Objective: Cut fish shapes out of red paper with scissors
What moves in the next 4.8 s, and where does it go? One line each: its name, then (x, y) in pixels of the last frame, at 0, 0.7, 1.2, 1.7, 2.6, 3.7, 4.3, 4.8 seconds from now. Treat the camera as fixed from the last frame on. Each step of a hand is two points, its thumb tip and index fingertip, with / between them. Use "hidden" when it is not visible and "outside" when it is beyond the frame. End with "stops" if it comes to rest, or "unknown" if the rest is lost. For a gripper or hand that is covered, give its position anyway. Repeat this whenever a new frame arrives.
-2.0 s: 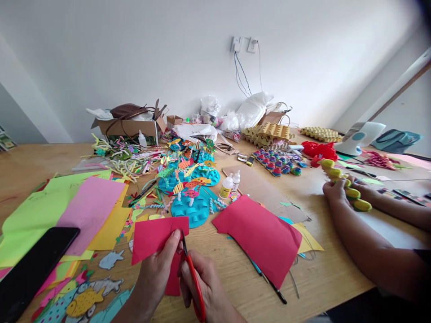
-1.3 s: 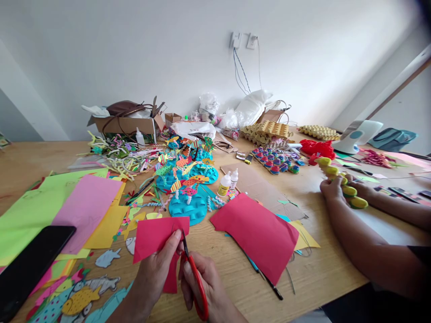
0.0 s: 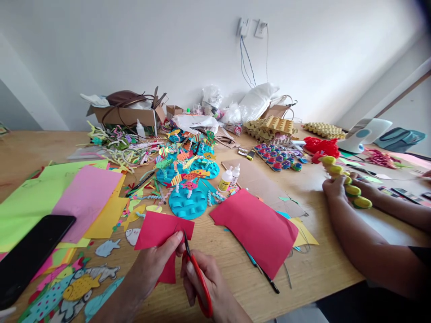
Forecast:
small red paper with fish outline: (164, 231) (165, 232) (165, 231) (167, 232) (168, 235) (169, 237) stops

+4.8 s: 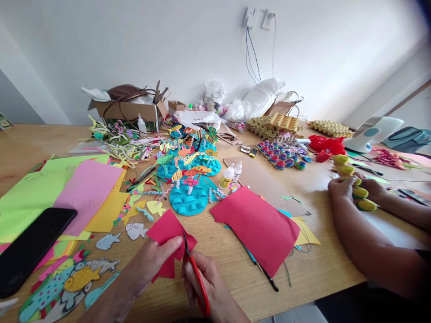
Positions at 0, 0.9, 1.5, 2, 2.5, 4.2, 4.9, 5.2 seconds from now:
red-handled scissors: (193, 266) (193, 265) (193, 266) (193, 266) (193, 268) (193, 279) stops
small red paper with fish outline: (170, 233) (171, 233) (171, 235) (171, 236) (171, 237) hidden (170, 243) (170, 244)
right hand: (186, 259)/(185, 281) (185, 258)/(186, 283) (186, 261)/(188, 283) (185, 261)/(186, 282) (185, 265)/(187, 286) (183, 273)/(192, 297) (186, 271)/(192, 295) (184, 274)/(196, 295)

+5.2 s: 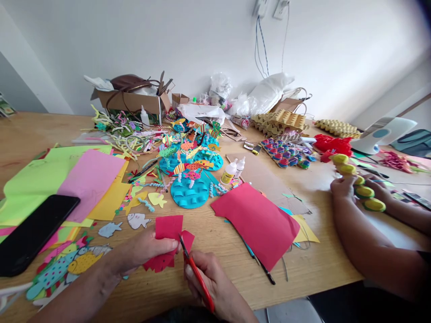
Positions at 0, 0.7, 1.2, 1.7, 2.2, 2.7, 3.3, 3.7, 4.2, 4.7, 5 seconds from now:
left hand: (178, 243)/(179, 248) (176, 248)/(177, 251) (178, 234)/(177, 238) (179, 237)/(180, 244) (176, 238)/(179, 243) (175, 239)/(175, 244) (176, 238)/(182, 239) (176, 237)/(183, 237) (175, 235)/(183, 236) (177, 235)/(182, 238) (179, 233)/(183, 237)

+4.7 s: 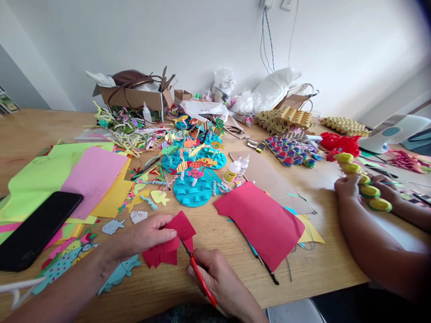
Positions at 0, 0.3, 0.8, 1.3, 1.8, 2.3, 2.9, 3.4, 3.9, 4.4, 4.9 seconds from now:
red-handled scissors: (195, 267) (196, 267) (197, 262) (203, 264) (207, 268) (207, 265) (210, 276) (210, 276) (212, 279) stops
small red paper with fish outline: (179, 231) (180, 231) (180, 227) (183, 232) (190, 233) (187, 233) (194, 234) (193, 236) (193, 238) stops
left hand: (180, 234)/(185, 236) (182, 232)/(186, 236) (186, 225)/(190, 219) (188, 227)/(188, 217) (196, 229)/(194, 223) (191, 226)/(191, 224) (198, 230)/(196, 220) (194, 226)/(196, 222) (192, 227)/(195, 226) (194, 229)/(196, 227) (194, 228)/(197, 229)
right hand: (186, 266)/(200, 279) (188, 265)/(202, 278) (190, 255)/(191, 279) (200, 252)/(188, 275) (202, 253)/(187, 272) (202, 251)/(189, 271) (198, 254)/(187, 270) (198, 253)/(185, 271) (200, 255)/(187, 273) (199, 256)/(190, 276) (200, 254)/(193, 277)

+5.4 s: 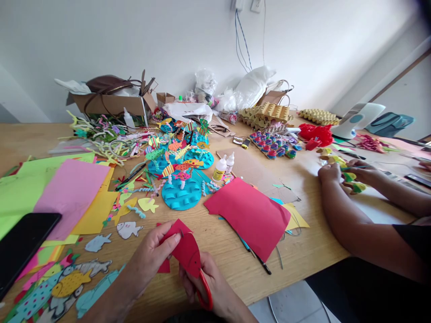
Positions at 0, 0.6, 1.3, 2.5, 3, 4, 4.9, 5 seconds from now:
red-handled scissors: (204, 285) (204, 287) (204, 291) (213, 261) (209, 227) (193, 228) (199, 239) (202, 231)
small red paper with fish outline: (184, 245) (183, 247) (184, 253) (182, 259) (178, 257) (160, 245) (162, 250) (164, 250)
left hand: (183, 233)/(188, 235) (181, 232)/(186, 235) (186, 237)/(189, 247) (187, 245)/(177, 250) (188, 236)/(186, 241) (173, 235)/(172, 240) (175, 232)/(171, 237) (179, 234)/(174, 241)
right hand: (185, 256)/(181, 280) (187, 258)/(188, 284) (190, 261)/(189, 289) (206, 252)/(202, 272) (189, 240)/(199, 234) (169, 237)/(182, 231) (178, 245)/(186, 240) (181, 238)/(188, 234)

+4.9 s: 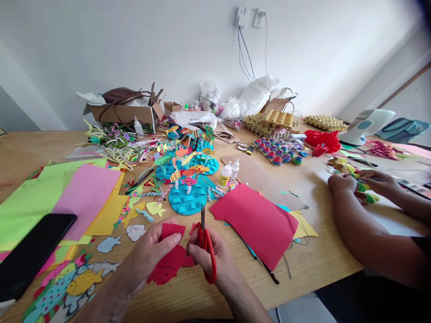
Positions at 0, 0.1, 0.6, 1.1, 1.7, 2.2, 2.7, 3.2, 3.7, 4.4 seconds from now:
red-handled scissors: (206, 242) (209, 234) (221, 219) (206, 229) (202, 240) (214, 219) (198, 241) (193, 258) stops
small red paper with fish outline: (171, 251) (173, 252) (183, 228) (164, 230) (160, 226) (174, 244) (166, 242) (175, 237) stops
left hand: (183, 235)/(179, 240) (187, 237)/(182, 243) (167, 233)/(187, 227) (178, 226)/(182, 223) (173, 223)/(173, 225) (156, 219)/(181, 223) (179, 225)/(174, 229) (182, 223)/(178, 231) (184, 224)/(181, 232) (186, 226)/(184, 231)
right hand: (187, 247)/(193, 243) (190, 240)/(196, 237) (201, 218)/(206, 218) (188, 227)/(191, 227) (188, 238)/(189, 240) (195, 230)/(201, 224) (186, 235)/(191, 245) (185, 249)/(181, 265) (187, 246)/(186, 265) (188, 246)/(186, 266)

